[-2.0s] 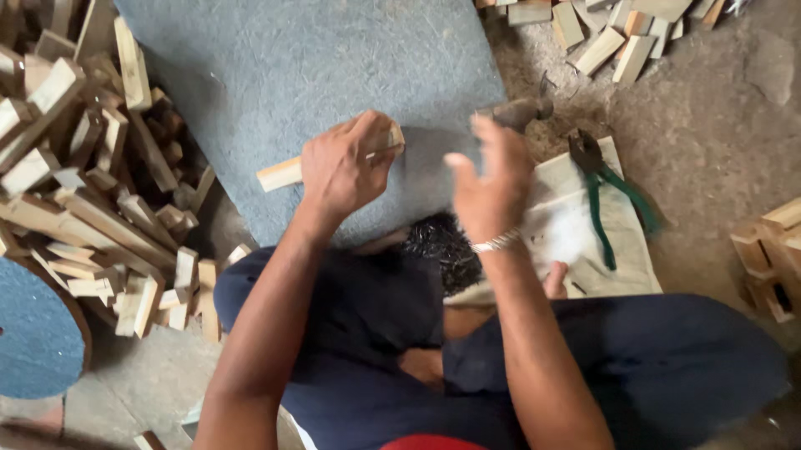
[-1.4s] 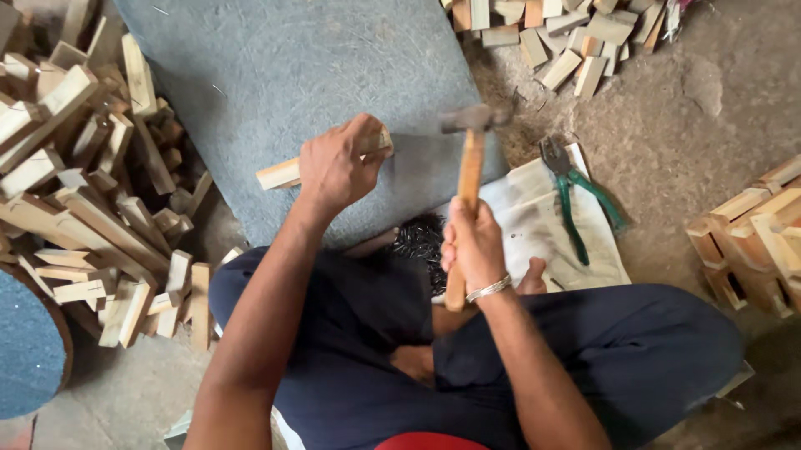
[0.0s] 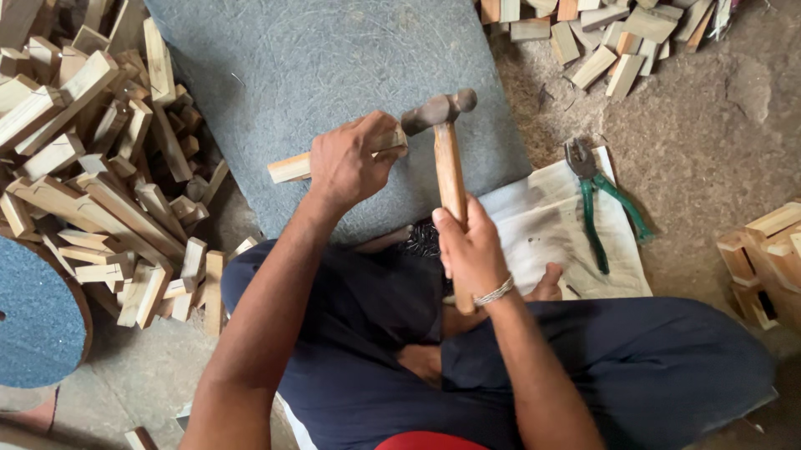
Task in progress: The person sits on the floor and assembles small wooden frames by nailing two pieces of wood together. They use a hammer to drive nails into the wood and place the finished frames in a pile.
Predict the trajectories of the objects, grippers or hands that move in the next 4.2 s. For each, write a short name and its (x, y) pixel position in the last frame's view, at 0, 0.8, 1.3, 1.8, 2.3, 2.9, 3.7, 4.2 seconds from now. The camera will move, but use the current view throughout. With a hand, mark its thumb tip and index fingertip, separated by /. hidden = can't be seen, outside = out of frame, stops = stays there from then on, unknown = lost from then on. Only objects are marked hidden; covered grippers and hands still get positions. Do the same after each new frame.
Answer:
wooden-handled hammer: (449, 175) (471, 170) (507, 148) (550, 123) (479, 180) (454, 177) stops
rectangular wooden frame: (335, 156) (339, 149) (359, 139) (353, 136) (333, 133) (468, 209) outside hidden
left hand: (399, 155)/(391, 128) (409, 135)/(394, 101) (419, 138)/(379, 51) (412, 138)/(362, 50) (380, 126)/(374, 91) (376, 189)/(396, 172) (416, 190)/(413, 162) (406, 212)/(397, 172)
right hand: (434, 210)/(438, 203) (453, 225)/(487, 187) (485, 244)/(520, 196) (497, 221)/(542, 188) (464, 192)/(477, 181) (484, 271)/(499, 261) outside (743, 245)/outside

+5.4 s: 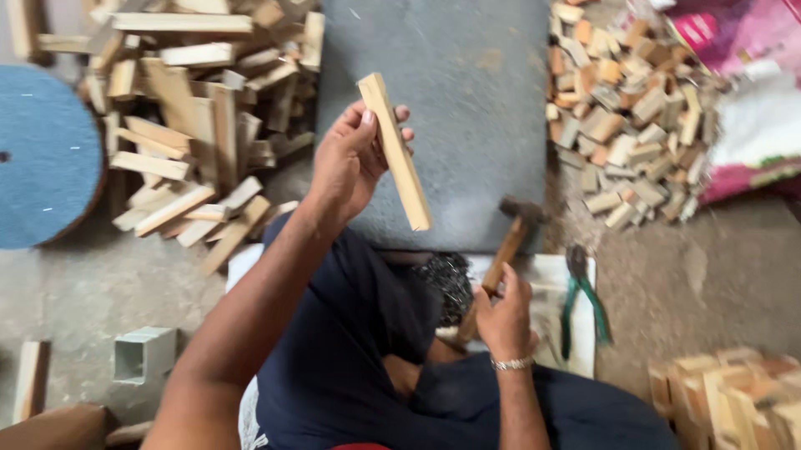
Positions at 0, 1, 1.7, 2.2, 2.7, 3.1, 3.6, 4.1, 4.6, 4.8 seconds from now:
wooden-handled hammer: (503, 256) (503, 256) (503, 256) (503, 256) (503, 256) (503, 256) (503, 256) (522, 276) (604, 314) (500, 277)
long pale wooden strip: (396, 151) (438, 221) (444, 225) (425, 212) (425, 210) (430, 209) stops
small wooden block: hidden (631, 233) (528, 258) (476, 238) stops
left hand: (367, 111)/(384, 104) (448, 180)/(472, 188) (466, 188)/(476, 205) (466, 236)/(466, 216) (467, 239)/(469, 217) (468, 237)/(474, 218) (473, 238)/(476, 220) (469, 236)/(473, 222) (478, 233)/(471, 226) (478, 236)/(470, 229)
right hand: (476, 289)/(505, 266) (613, 236)/(634, 226) (536, 265)/(547, 236) (470, 238)/(478, 219) (471, 237)/(478, 216) (474, 236)/(478, 214) (476, 239)/(485, 211) (493, 297)/(492, 290) (535, 350)/(554, 337) (493, 314)/(514, 302)

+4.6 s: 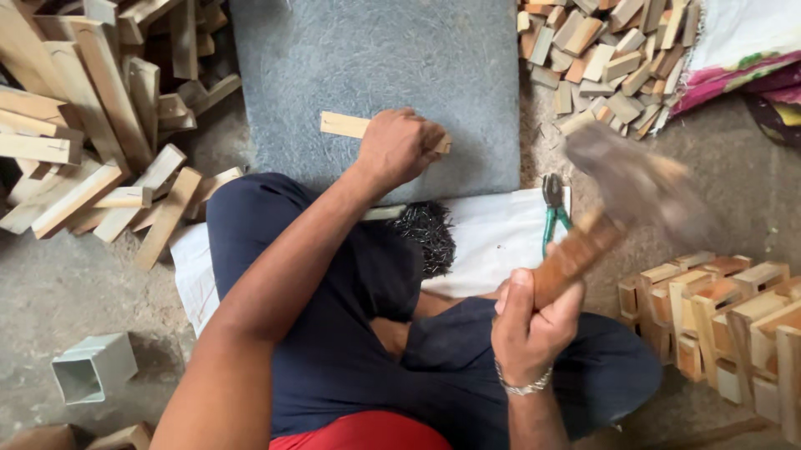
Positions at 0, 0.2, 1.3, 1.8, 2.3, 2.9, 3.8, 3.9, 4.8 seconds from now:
wooden-handled hammer: (591, 238) (475, 204) (493, 190) (482, 189) stops
long pale wooden strip: (383, 132) (383, 134) (388, 118) (439, 140) (390, 129) (404, 121) (392, 64) (388, 63) (364, 112)
small wooden block: (442, 148) (438, 150) (411, 53) (400, 102) hidden hidden (380, 167) (381, 168) hidden
small wooden block: hidden hidden hidden hidden hidden (599, 120) (466, 170) (454, 168) (424, 136)
left hand: (438, 151)/(429, 143) (438, 154)/(429, 147) (419, 91)/(397, 41) (417, 98)/(396, 76) (418, 147)/(422, 120) (427, 135)/(427, 103) (391, 61)/(409, 45) (381, 54)/(403, 39) (402, 134)/(408, 104)
right hand: (512, 273)/(529, 258) (464, 239)/(484, 224) (473, 212)/(476, 210) (461, 181)/(479, 159) (481, 156)/(495, 121) (595, 130)/(608, 115) (479, 171)/(480, 143) (465, 173)/(468, 143) (425, 137)/(427, 109)

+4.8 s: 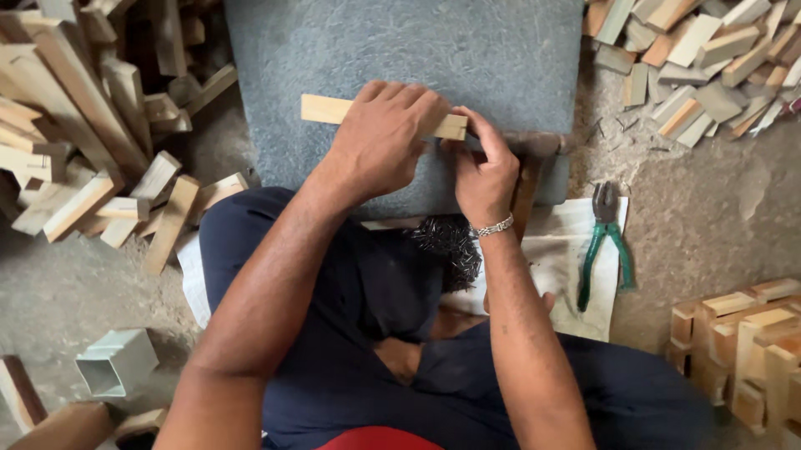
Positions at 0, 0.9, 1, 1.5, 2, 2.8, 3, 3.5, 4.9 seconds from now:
wooden-handled hammer: (524, 195) (524, 195) (524, 195) (524, 195) (524, 195) (525, 214) (648, 365) (558, 210) (513, 197)
long pale wooden strip: (383, 117) (382, 116) (385, 115) (382, 114) (379, 117) (380, 105) (386, 103) (381, 105) (438, 121)
small wooden block: (456, 140) (446, 136) (448, 136) (447, 134) (446, 135) (452, 128) (458, 122) (455, 123) (506, 114)
left hand: (427, 144)/(436, 110) (448, 141)/(452, 112) (450, 142)/(453, 110) (447, 142)/(451, 107) (444, 140)/(451, 108) (441, 126)/(443, 22) (445, 121)/(436, 13) (444, 126)/(426, 12) (217, 101)/(185, 88)
right hand: (457, 140)/(462, 108) (451, 142)/(458, 104) (451, 141)/(460, 104) (450, 138)/(458, 103) (454, 134)/(464, 98) (490, 271)/(502, 249) (569, 333)/(593, 310) (480, 255)/(506, 243) (473, 209)/(485, 213)

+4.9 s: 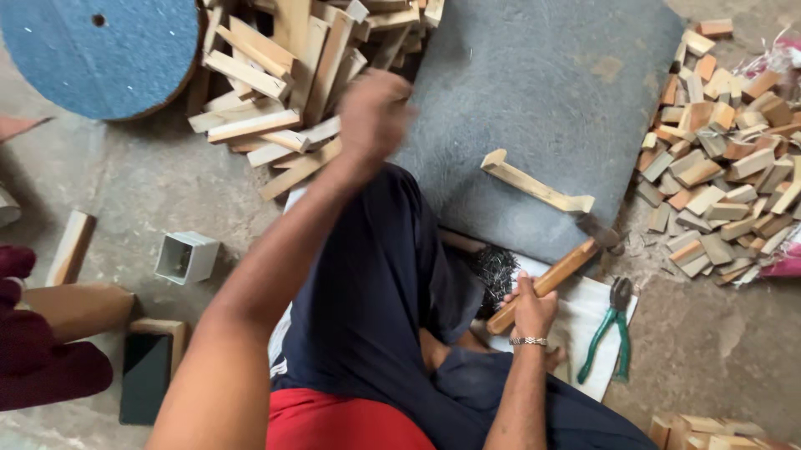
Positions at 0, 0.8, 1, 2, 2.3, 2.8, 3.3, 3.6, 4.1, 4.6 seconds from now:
long pale wooden strip: (532, 189) (532, 189) (532, 189) (516, 201) stops
small wooden block: (578, 204) (578, 204) (578, 204) (564, 223) (556, 221) stops
long orange-brown wooden strip: hidden (316, 50) (306, 27) (455, 160) (490, 157) (527, 185) (504, 193) (492, 189) (498, 194) (500, 198)
left hand: (414, 108)/(408, 91) (308, 27)/(306, 12) (248, 15)/(254, 12) (456, 146)/(473, 116) (492, 159)/(509, 114) (538, 197)/(553, 174) (521, 217)/(537, 202) (530, 227)/(545, 208) (532, 230)/(549, 210) (535, 232)/(547, 211)
right hand: (520, 274)/(527, 281) (523, 268)/(534, 273) (522, 265)/(535, 269) (505, 202)/(504, 177) (502, 233)/(523, 213) (533, 242)/(569, 227) (535, 233)/(560, 211) (530, 234)/(547, 209) stops

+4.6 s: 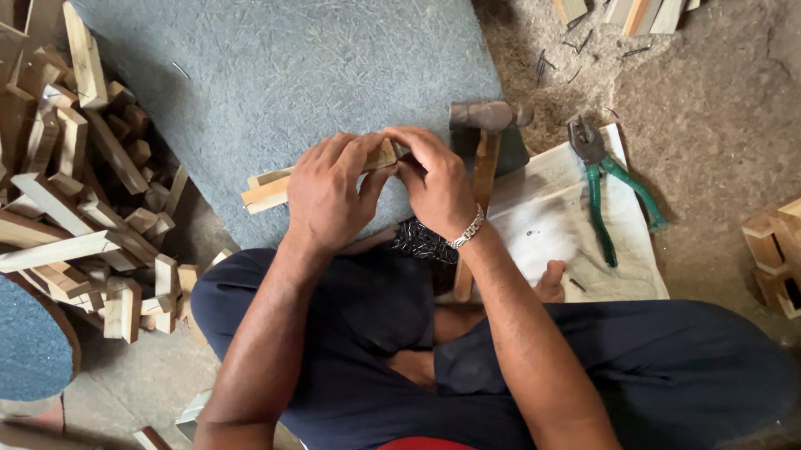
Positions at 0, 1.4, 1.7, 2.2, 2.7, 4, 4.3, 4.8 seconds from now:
wooden-handled hammer: (482, 179) (467, 222) (573, 447) (528, 230) (476, 200) (496, 172) stops
long pale wooden strip: (323, 167) (307, 186) (312, 182) (302, 182) (278, 132) (308, 132) (305, 133) (300, 133)
small wooden block: (255, 183) hidden (229, 214) (219, 218) (314, 216) hidden hidden hidden
small wooden block: (396, 156) hidden hidden hidden (202, 91) hidden hidden hidden
long orange-brown wooden strip: (319, 176) (315, 168) (328, 160) (319, 160) (282, 159) (316, 130) stops
left hand: (391, 168)/(377, 137) (387, 164)/(336, 84) (391, 152)/(326, 74) (384, 153)/(311, 74) (243, 103)/(195, 72) (349, 117)/(352, 113) (344, 120)/(349, 112) (345, 116)/(352, 106)
right hand: (401, 162)/(388, 129) (451, 262)/(457, 256) (469, 325)/(481, 311) (476, 279)/(500, 278) (464, 220)/(474, 205) (363, 120)/(372, 90) (365, 120)/(375, 92) (379, 120)/(362, 84)

